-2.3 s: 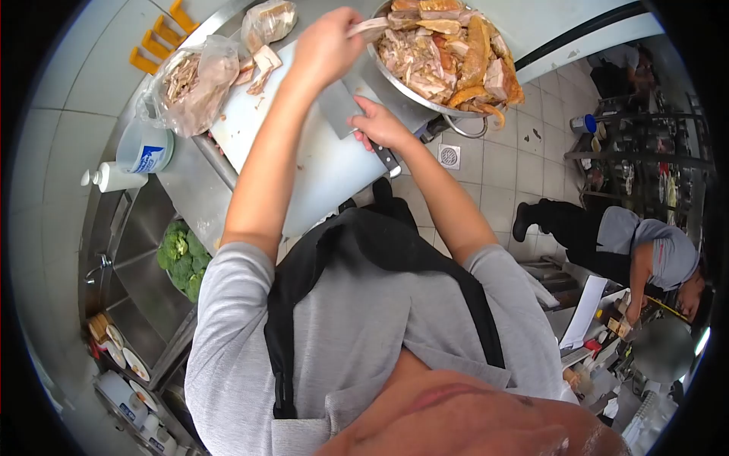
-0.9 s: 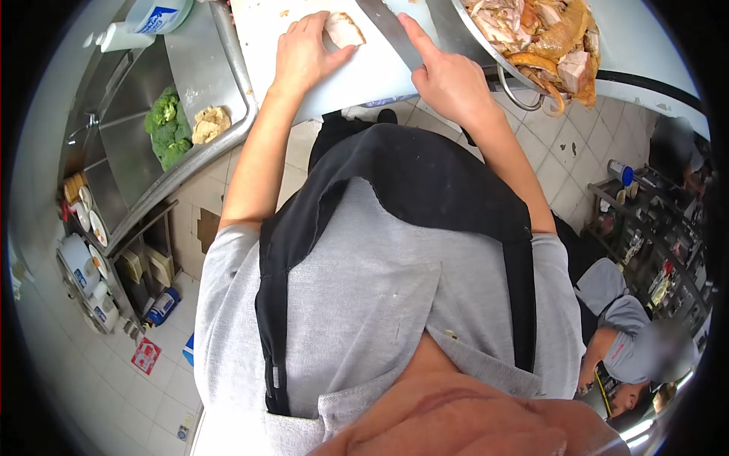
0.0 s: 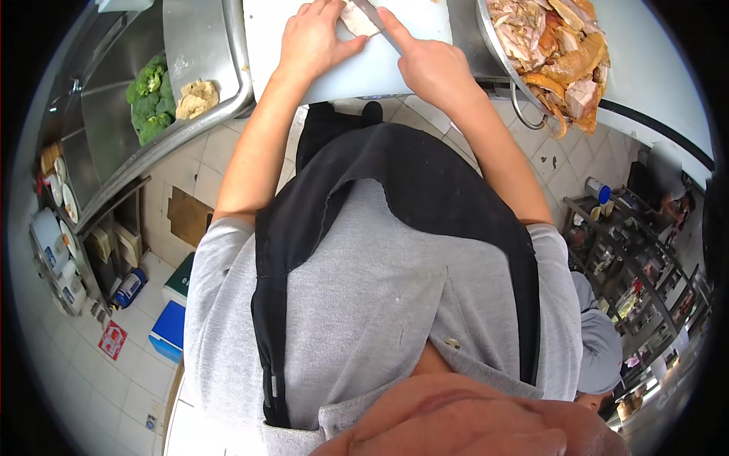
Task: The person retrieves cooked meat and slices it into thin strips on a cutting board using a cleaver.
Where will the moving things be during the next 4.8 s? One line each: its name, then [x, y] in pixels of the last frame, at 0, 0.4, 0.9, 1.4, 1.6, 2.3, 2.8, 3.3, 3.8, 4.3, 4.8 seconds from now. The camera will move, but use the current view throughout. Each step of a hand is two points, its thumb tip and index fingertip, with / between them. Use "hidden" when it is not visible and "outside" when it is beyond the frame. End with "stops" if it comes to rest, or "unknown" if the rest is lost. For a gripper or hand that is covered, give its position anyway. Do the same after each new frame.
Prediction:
cleaver with black handle: [382, 25] [429, 31] [427, 46] [438, 45] [438, 45] [438, 45] [438, 45] [438, 45] [438, 45] [438, 45] [428, 37]
strip of browned skin: hidden hidden [420, 18] [407, 1] outside outside outside outside outside outside outside
left hand: [359, 34]/[342, 5] [361, 13]/outside [404, 6]/outside outside outside [465, 119]/[478, 112] [431, 157]/[433, 148] [444, 149]/[445, 138] [458, 154]/[462, 144] [469, 133]/[476, 121] outside
right hand: [409, 60]/[383, 12] [450, 73]/[444, 19] [441, 92]/[422, 54] [501, 165]/[503, 148] [461, 196]/[449, 193] [460, 211]/[427, 201] [458, 202]/[429, 192] [465, 197]/[440, 187] [469, 176]/[447, 172] [464, 175]/[455, 175] [464, 78]/[471, 66]

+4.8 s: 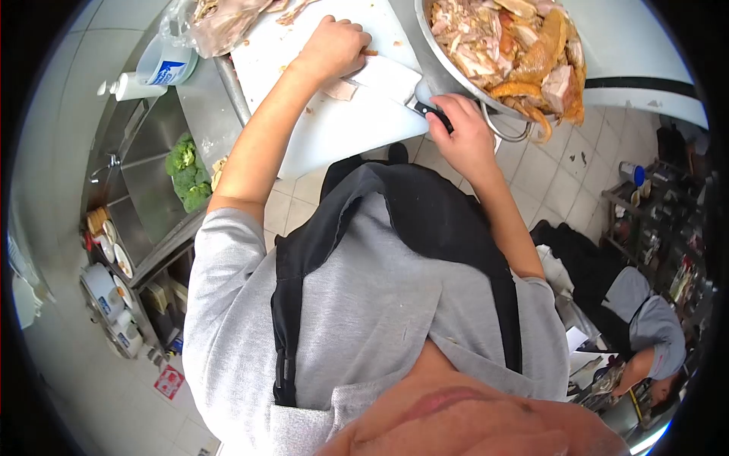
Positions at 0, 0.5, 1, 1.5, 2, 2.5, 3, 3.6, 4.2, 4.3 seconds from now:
cleaver with black handle: [396, 84] [389, 76] [388, 84] [386, 83] [390, 76] [378, 94] [374, 93] [345, 76] [334, 70] [330, 70]
pale chunk of cooked meat: [339, 90] [339, 90] [340, 87] [336, 87] [324, 58] [315, 68] [326, 65] stops
left hand: [357, 49]/[356, 45] [310, 77]/[303, 68] [324, 90]/[313, 80] [320, 98]/[323, 74] [308, 66]/[304, 67] [299, 69]/[299, 64] [304, 63]/[298, 60] stops
right hand: [434, 116]/[437, 102] [419, 115]/[411, 88] [421, 120]/[403, 81] [417, 119]/[394, 79] [420, 103]/[404, 63] [412, 122]/[389, 85] [399, 118]/[371, 82] [380, 99]/[339, 70] [363, 88]/[325, 64] [358, 84]/[319, 61]

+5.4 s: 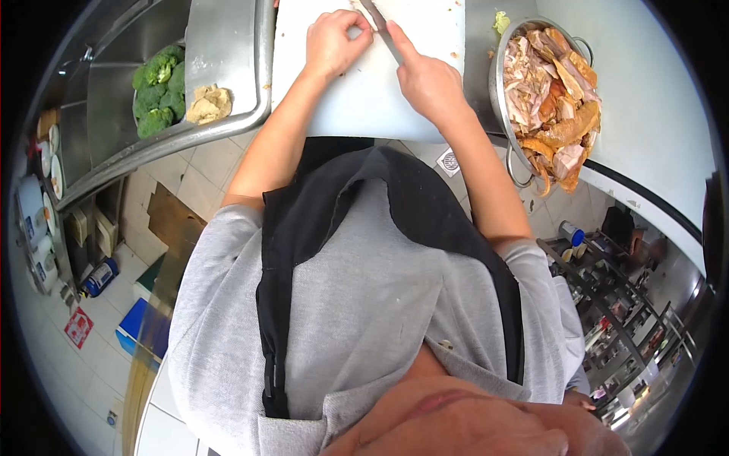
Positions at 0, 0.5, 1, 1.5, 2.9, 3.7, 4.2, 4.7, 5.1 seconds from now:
cleaver with black handle: [386, 34] [392, 39] [378, 27] [408, 55] [385, 70] [379, 68] [384, 68] [382, 51] [381, 79]
pale chunk of cooked meat: [364, 23] [370, 27] [365, 28] [373, 28] [362, 59] [362, 58] [360, 59] [356, 58] [358, 64]
left hand: [369, 33]/[361, 28] [364, 23]/[359, 9] [358, 25]/[359, 12] [366, 23]/[366, 9] [351, 56]/[348, 40] [350, 56]/[349, 42] [349, 57]/[345, 46] stops
right hand: [409, 68]/[395, 27] [418, 74]/[403, 30] [414, 76]/[389, 26] [425, 86]/[417, 41] [413, 114]/[395, 67] [408, 113]/[390, 69] [413, 102]/[394, 59] [405, 80]/[391, 38] [411, 118]/[393, 73]

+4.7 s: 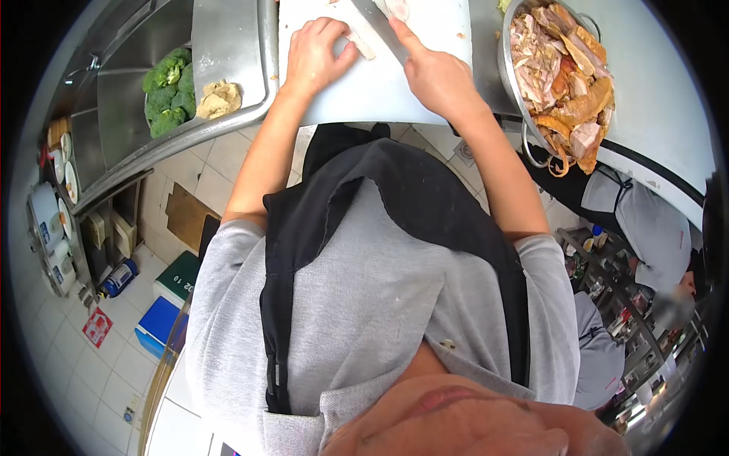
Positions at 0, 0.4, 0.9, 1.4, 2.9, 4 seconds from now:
cleaver with black handle: [385, 33] [386, 60] [377, 40] [435, 43] [422, 18] [433, 29]
pale chunk of cooked meat: [361, 43] [364, 49] [362, 46] [386, 19] [392, 23] [393, 21]
left hand: [351, 43]/[345, 33] [352, 46]/[349, 36] [354, 48]/[351, 38] [366, 9]/outside [389, 4]/outside [387, 5]/outside
right hand: [412, 61]/[392, 19] [420, 98]/[398, 54] [402, 74]/[386, 33] [451, 68]/[450, 26] [445, 53]/[428, 10] [453, 65]/[443, 23]

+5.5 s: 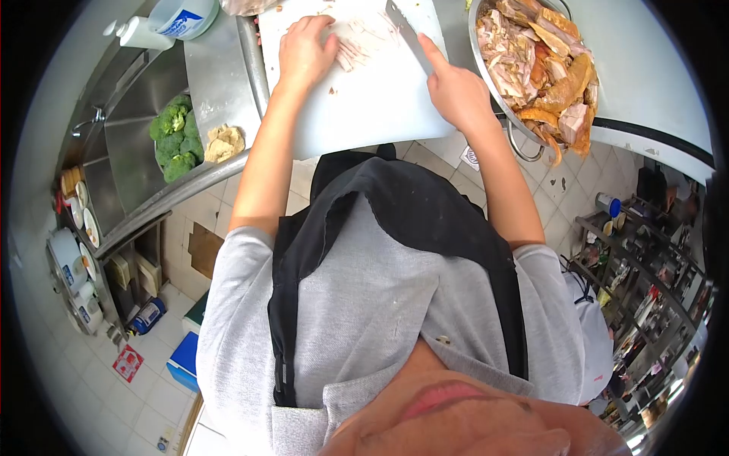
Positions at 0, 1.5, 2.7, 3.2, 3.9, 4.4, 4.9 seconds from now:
cleaver with black handle: [412, 42] [418, 52] [418, 52] [424, 60] [427, 58] [418, 56] [379, 70]
pale chunk of cooked meat: [357, 46] outside hidden hidden hidden hidden hidden
pinkish piece of cooked meat: hidden hidden hidden hidden [519, 45] [357, 62] [352, 62]
left hand: [334, 37]/[332, 22] [274, 2]/outside outside [493, 18]/outside [525, 35]/[516, 36] [352, 71]/[354, 56] [346, 68]/[341, 51]
right hand: [437, 77]/[422, 39] [426, 71]/[432, 40] [423, 71]/[431, 41] [430, 73]/[436, 42] [432, 75]/[438, 43] [426, 77]/[433, 46] [413, 101]/[384, 62]

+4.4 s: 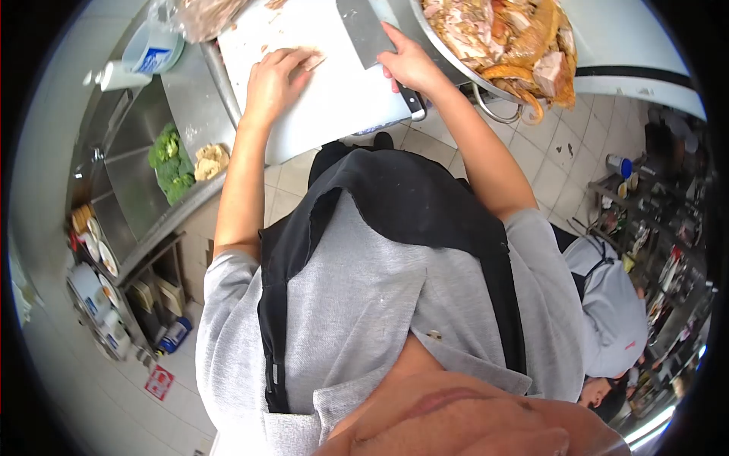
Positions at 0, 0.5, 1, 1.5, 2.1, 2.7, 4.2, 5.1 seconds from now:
cleaver with black handle: [369, 40] [325, 63] [318, 59] [317, 60] [315, 49] [306, 61] [356, 41] [357, 41]
pinkish piece of cooked meat: [310, 60] [305, 61] [307, 60] [308, 58] [303, 59] [301, 56] [312, 57] [200, 11]
left hand: [306, 70]/[305, 55] [301, 68]/[293, 53] [299, 67]/[294, 56] [301, 67]/[293, 57] [300, 66]/[291, 58] [303, 70]/[294, 61] [301, 64]/[312, 48] outside
right hand: [380, 58]/[384, 27] [367, 84]/[328, 54] [371, 81]/[328, 54] [360, 79]/[322, 52] [353, 66]/[319, 38] [349, 82]/[315, 56] [367, 56]/[367, 25] [369, 56]/[369, 25]

